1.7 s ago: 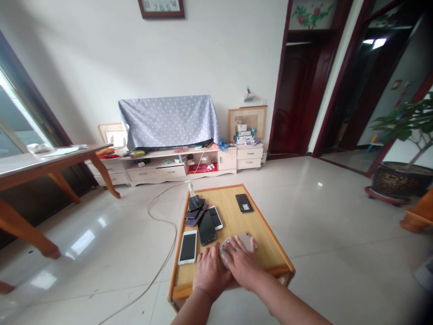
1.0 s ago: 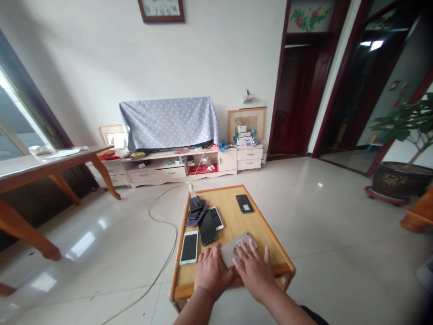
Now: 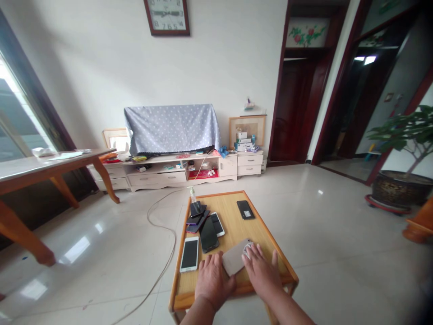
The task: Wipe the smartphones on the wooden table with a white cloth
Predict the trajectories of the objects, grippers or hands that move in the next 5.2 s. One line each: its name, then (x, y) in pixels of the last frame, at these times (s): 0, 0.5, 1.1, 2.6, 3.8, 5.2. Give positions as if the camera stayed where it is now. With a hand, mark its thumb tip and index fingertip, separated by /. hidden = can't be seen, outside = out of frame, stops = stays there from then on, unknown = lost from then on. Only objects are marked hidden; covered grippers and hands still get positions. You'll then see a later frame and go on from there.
small white cloth: (248, 246) (243, 245) (226, 249) (246, 248) (253, 237) (249, 242)
right hand: (241, 260)/(242, 250) (237, 255)/(239, 247) (229, 252)/(227, 248) (245, 258)/(243, 248) (259, 239)/(254, 233) (252, 241)/(249, 236)

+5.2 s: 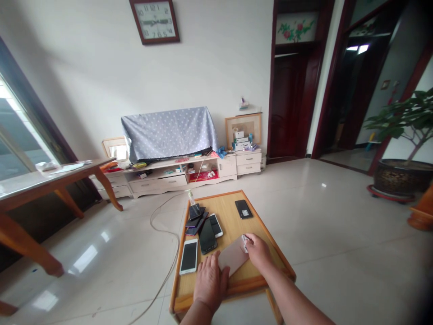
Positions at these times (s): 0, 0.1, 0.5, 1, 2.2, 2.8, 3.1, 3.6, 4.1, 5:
small white cloth: (245, 241) (245, 241) (243, 245) (248, 239) (236, 242) (238, 242) (238, 246) (236, 262) (235, 265) (246, 249)
left hand: (224, 269)/(219, 253) (225, 269)/(220, 254) (227, 270)/(224, 258) (231, 277)/(224, 261) (226, 276)/(220, 255) (226, 277)/(221, 256) (226, 277)/(222, 259) (228, 276)/(223, 260) (228, 275)/(222, 258) (228, 277)/(223, 256)
right hand: (248, 239)/(244, 235) (248, 240)/(245, 236) (248, 244)/(243, 241) (251, 238)/(248, 235) (233, 255)/(231, 243) (236, 253)/(236, 242) (235, 260)/(234, 250) (236, 278)/(235, 262) (235, 281)/(230, 269) (246, 263)/(245, 251)

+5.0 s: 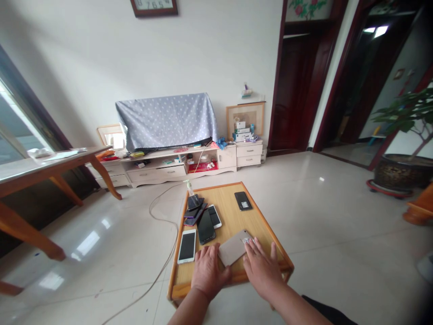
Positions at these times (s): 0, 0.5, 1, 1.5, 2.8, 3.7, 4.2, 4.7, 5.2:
small white cloth: (246, 241) (244, 231) (244, 232) (242, 235) (235, 239) (224, 258) (224, 250) (224, 243) (238, 243)
right hand: (245, 256)/(244, 243) (241, 243)/(242, 233) (247, 246)/(243, 235) (237, 251)/(237, 240) (236, 251)/(233, 241) (228, 265)/(224, 255) (221, 261)/(217, 251) (226, 251)/(224, 242) (237, 258)/(236, 246)

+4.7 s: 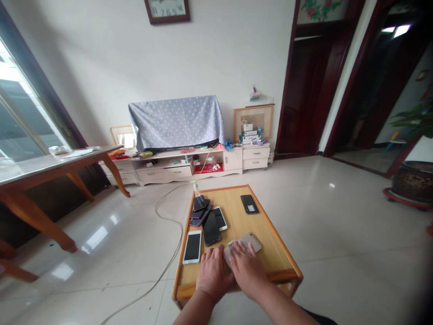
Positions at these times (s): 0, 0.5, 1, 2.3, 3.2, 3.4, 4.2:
small white cloth: (231, 246) (246, 247) (256, 240) (268, 238) (277, 227) (268, 240) (269, 245)
rose-gold smartphone with white front: (243, 247) (240, 251) (244, 253) (253, 246) (270, 250) (266, 236) (254, 223)
left hand: (230, 270)/(225, 249) (231, 271)/(227, 252) (238, 274)/(234, 256) (239, 257)/(240, 254) (266, 257)/(263, 264) (266, 250)/(262, 256) (250, 231)/(247, 234)
right hand: (233, 255)/(231, 245) (244, 263)/(242, 250) (257, 251)/(252, 241) (268, 227)/(265, 233) (280, 223)/(274, 221) (268, 238)/(266, 240) (271, 239)/(271, 243)

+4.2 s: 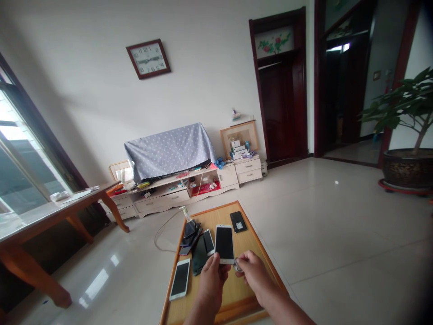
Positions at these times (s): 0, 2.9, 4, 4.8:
small white cloth: (237, 265) (252, 243) (241, 254) (246, 251)
rose-gold smartphone with white front: (225, 245) (238, 222) stops
black smartphone: (199, 255) (199, 255) (199, 249) (209, 248)
left hand: (220, 254)/(220, 257) (238, 223)/(234, 223) (205, 266)/(199, 254) (208, 275)/(209, 255)
right hand: (238, 260)/(240, 264) (252, 236)/(252, 239) (240, 246)/(242, 249) (246, 245)/(247, 247)

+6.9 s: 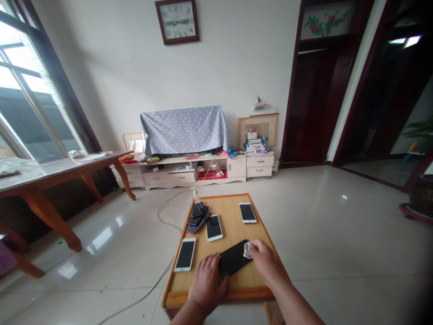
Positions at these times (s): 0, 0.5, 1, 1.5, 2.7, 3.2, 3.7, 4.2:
small white cloth: (248, 249) (235, 256) (228, 257) (217, 267) (232, 248) (231, 244) (235, 242) (237, 242)
black smartphone: (234, 258) (227, 261) (218, 266) (222, 264) stops
left hand: (223, 279)/(222, 257) (220, 282)/(219, 260) (216, 285)/(215, 264) (215, 284)/(214, 264) (218, 282)/(213, 255) stops
right hand: (246, 248)/(247, 247) (240, 259)/(235, 255) (225, 269)/(226, 259) (218, 278)/(216, 265) (228, 260)/(228, 250) (229, 258)/(228, 246) (231, 257)/(231, 245) (233, 259)/(233, 247)

